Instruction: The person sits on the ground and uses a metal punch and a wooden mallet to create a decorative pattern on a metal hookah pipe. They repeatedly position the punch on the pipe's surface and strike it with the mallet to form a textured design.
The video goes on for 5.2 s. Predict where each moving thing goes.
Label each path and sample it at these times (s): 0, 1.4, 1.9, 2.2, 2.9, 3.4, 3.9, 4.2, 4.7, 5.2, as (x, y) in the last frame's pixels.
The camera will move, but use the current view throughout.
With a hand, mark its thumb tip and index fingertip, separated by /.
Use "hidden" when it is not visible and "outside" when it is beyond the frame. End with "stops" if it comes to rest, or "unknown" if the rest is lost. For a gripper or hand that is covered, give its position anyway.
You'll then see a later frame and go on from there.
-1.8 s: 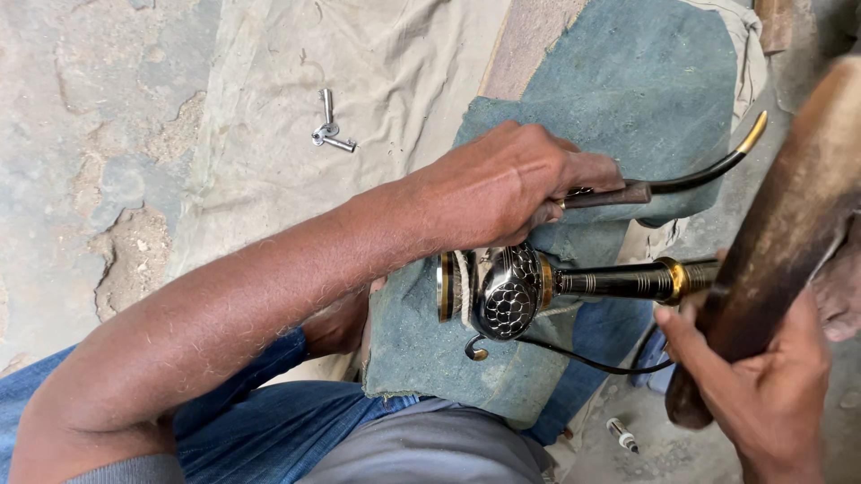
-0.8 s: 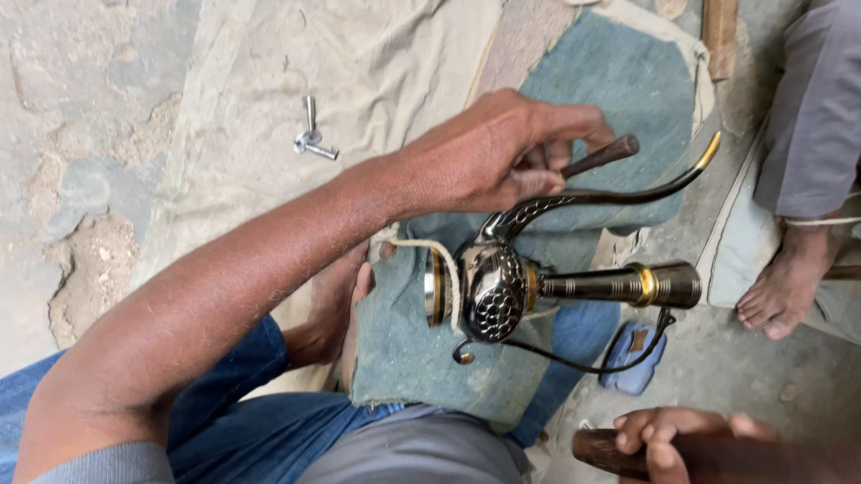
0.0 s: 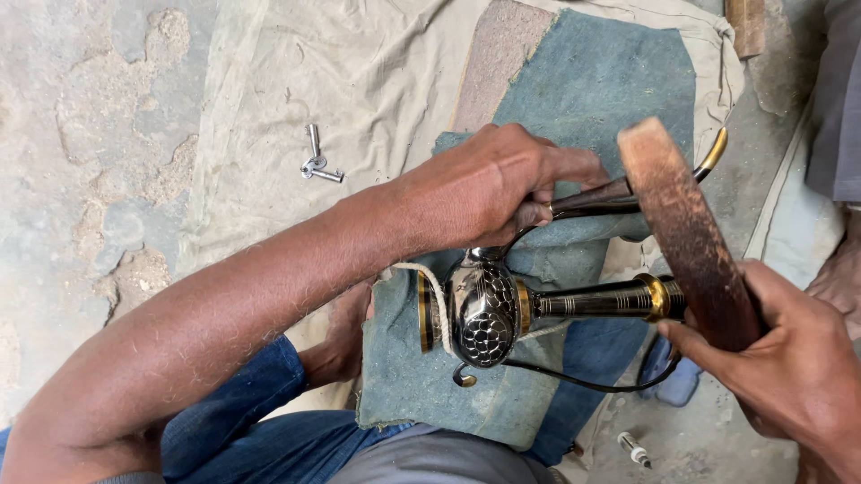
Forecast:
wooden mallet stick: (693, 242) (679, 296) (697, 378) (735, 417) (762, 353) (800, 131) (758, 93) (806, 351) (694, 318) (717, 398)
metal punch: (589, 207) (573, 224) (572, 264) (577, 231) (569, 211) (531, 183) (501, 180) (564, 216) (568, 239) (566, 276)
left hand: (555, 216)/(619, 172) (549, 216)/(589, 213) (573, 233)/(614, 264) (556, 230)/(615, 218) (532, 211)/(583, 186) (513, 218)/(527, 170) (510, 216)/(505, 153) (534, 234)/(572, 201) (545, 250)/(610, 220) (551, 254)/(593, 271)
right hand: (669, 341)/(690, 313) (652, 385)/(675, 363) (609, 386)/(638, 389) (643, 400)/(674, 399) (699, 330)/(729, 311) (718, 222)/(742, 217) (738, 203)/(759, 177) (750, 337)/(772, 322) (637, 379)/(675, 338) (589, 400)/(625, 399)

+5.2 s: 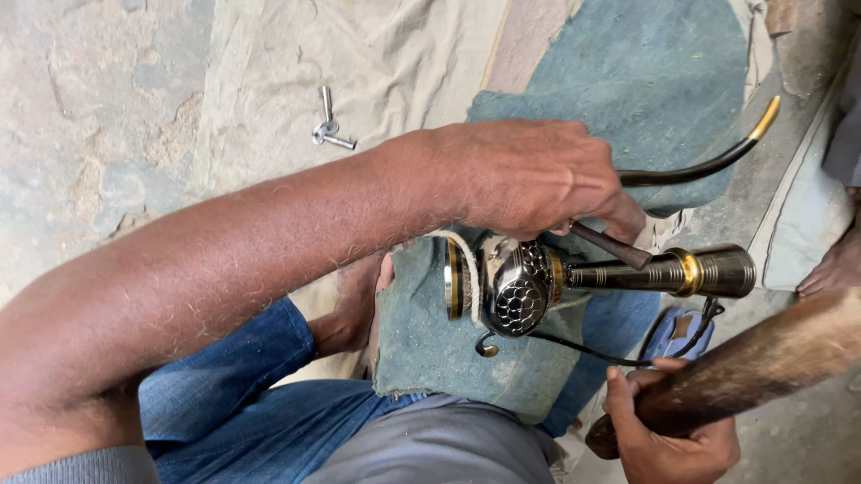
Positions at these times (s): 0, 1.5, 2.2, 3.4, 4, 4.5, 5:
wooden mallet stick: (740, 367) (747, 49) (838, 280) (724, 285) (784, 388) (722, 166) (698, 110)
metal punch: (603, 242) (530, 140) (548, 145) (612, 206) (587, 161) (586, 164) (544, 156)
left hand: (588, 219)/(631, 237) (534, 182)/(530, 124) (551, 184)/(548, 144) (590, 190)/(630, 184) (565, 193)/(589, 148) (559, 196)/(590, 147) (546, 198)/(545, 139)
right hand: (608, 368)/(645, 368) (738, 152)/(764, 68) (767, 206)/(800, 175) (654, 348)/(679, 330) (722, 384)/(752, 372) (746, 249)/(759, 250) (757, 199)/(764, 155)

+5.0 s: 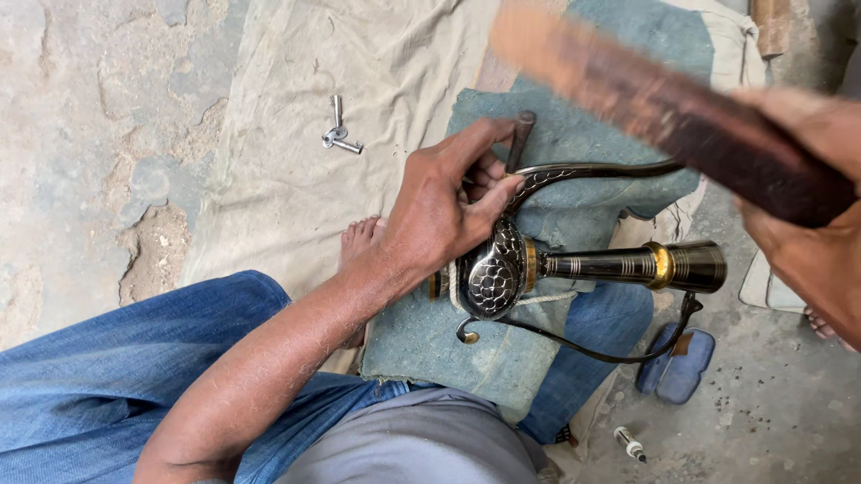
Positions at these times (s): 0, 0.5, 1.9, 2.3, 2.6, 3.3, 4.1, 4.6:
wooden mallet stick: (673, 114) (799, 266) (631, 352) (620, 354) stops
metal punch: (517, 145) (557, 156) (579, 292) (494, 226) (425, 173) (410, 182) (401, 255) (579, 162)
black and gold hookah-like metal vessel: (543, 263) (543, 263) (547, 263) (459, 240) (478, 232) (483, 212) stops
left hand: (519, 185)/(516, 129) (532, 185)/(561, 137) (589, 292)/(613, 243) (410, 145)/(495, 123) (456, 144)/(497, 159) (450, 148)/(434, 179) (412, 276)/(419, 242) (567, 203)/(587, 151)
right hand: (731, 198)/(738, 157) (716, 269)/(756, 223) (592, 347)/(606, 341) (585, 346)/(598, 342) (586, 345)/(599, 341) (590, 341)/(600, 336) (594, 346)/(606, 339) (599, 353)/(610, 338)

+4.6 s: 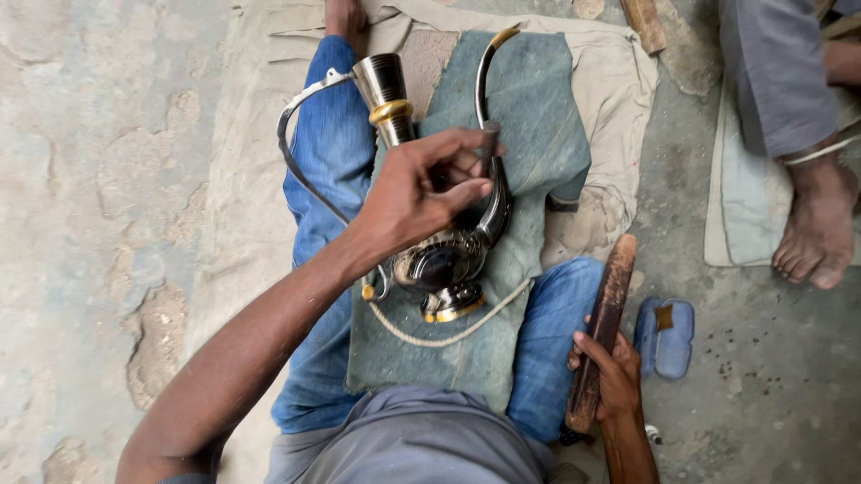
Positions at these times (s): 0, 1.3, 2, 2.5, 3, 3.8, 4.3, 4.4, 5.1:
wooden mallet stick: (603, 329) (686, 172) (698, 191) (639, 269) (678, 243) (690, 129) (762, 238) (650, 179) (720, 185)
metal punch: (486, 155) (554, 165) (547, 159) (560, 196) (558, 184) (519, 155) (509, 161) (511, 162) (546, 168)
left hand: (487, 189)/(490, 145) (532, 177)/(562, 146) (526, 184)/(548, 142) (539, 205)/(581, 178) (536, 200)/(565, 169) (515, 190)/(516, 145) (508, 195)/(501, 163) (511, 192)/(503, 161) (526, 194)/(543, 160)
right hand: (578, 331)/(586, 316) (671, 238)/(685, 206) (654, 262)/(674, 249) (592, 314)/(614, 303) (632, 295)/(660, 271) (663, 201)/(666, 196) (710, 183)/(715, 185) (709, 217)/(708, 190) (653, 249)/(672, 210)

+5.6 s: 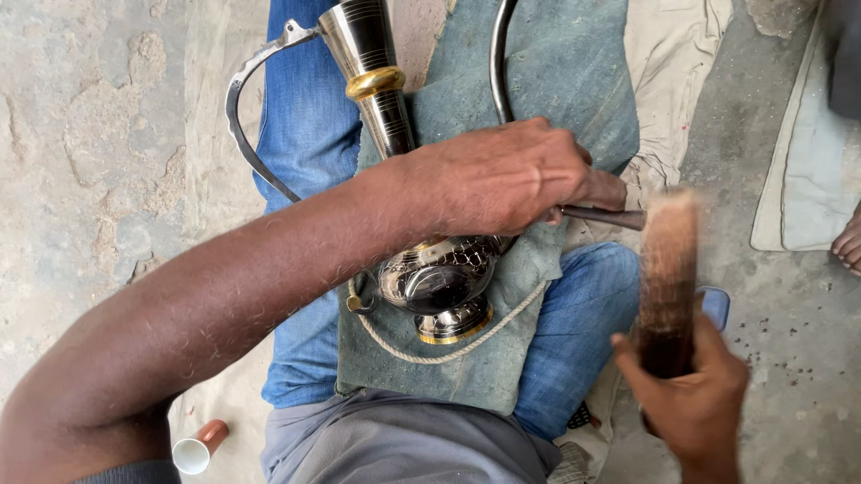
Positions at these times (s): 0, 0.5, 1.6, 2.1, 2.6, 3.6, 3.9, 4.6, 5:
wooden mallet stick: (669, 296) (639, 323) (798, 151) (693, 165) (844, 250) (740, 308) (638, 321) (732, 330) (766, 225)
metal punch: (596, 215) (583, 247) (566, 163) (532, 154) (561, 158) (590, 223) (586, 242) (574, 191) (570, 172)
left hand: (566, 197)/(627, 190) (590, 222)/(610, 237) (534, 193)/(571, 143) (522, 199)/(526, 147) (544, 198)/(564, 145) (556, 215)/(622, 195) (566, 230)/(617, 227) (554, 197)/(597, 173) (548, 198)/(570, 161)
right hand: (628, 337)/(657, 326) (590, 351)/(614, 345) (738, 259)/(748, 253) (734, 220)/(752, 162) (785, 206)/(770, 188) (623, 337)/(645, 325) (593, 356)/(616, 347) (631, 341)/(663, 327) (683, 299)/(731, 261)

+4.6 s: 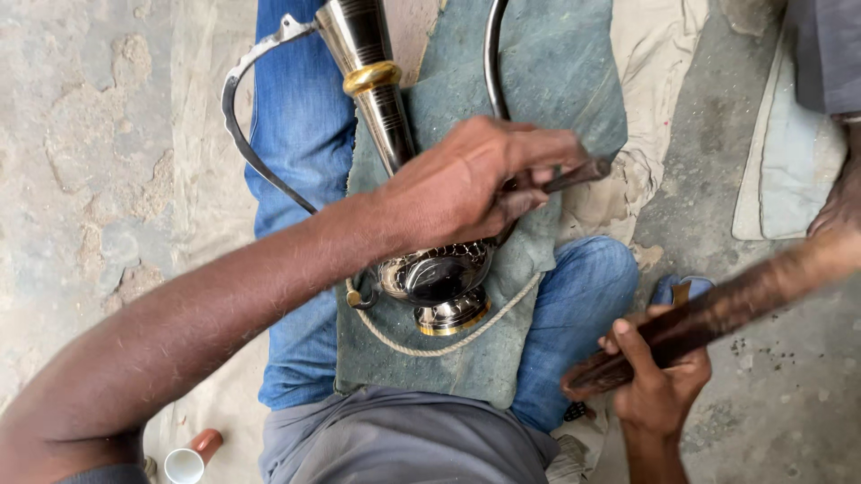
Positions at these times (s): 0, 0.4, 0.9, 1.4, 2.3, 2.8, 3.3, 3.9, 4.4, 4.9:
wooden mallet stick: (720, 312) (748, 209) (772, 136) (658, 175) (667, 340) (680, 340) (692, 341) (747, 195) (714, 172) (644, 169)
metal punch: (568, 179) (564, 162) (549, 154) (537, 172) (570, 183) (567, 203) (529, 139) (570, 180) (570, 183) (535, 169)
left hand: (548, 186)/(590, 160) (542, 187)/(563, 150) (529, 191)/(546, 150) (529, 203)/(530, 166) (524, 195)/(576, 160) (544, 189)/(585, 175) (514, 180)/(543, 124) (542, 195)/(582, 155) (530, 197)/(571, 165) (517, 204)/(531, 164)
right hand: (624, 328)/(654, 313) (673, 284)/(717, 245) (729, 225)/(754, 155) (714, 234)/(711, 177) (631, 278)/(655, 262) (594, 272)/(618, 267) (583, 341)/(608, 330) (660, 271)/(688, 252) (667, 255)/(693, 207) (719, 220)/(727, 175)

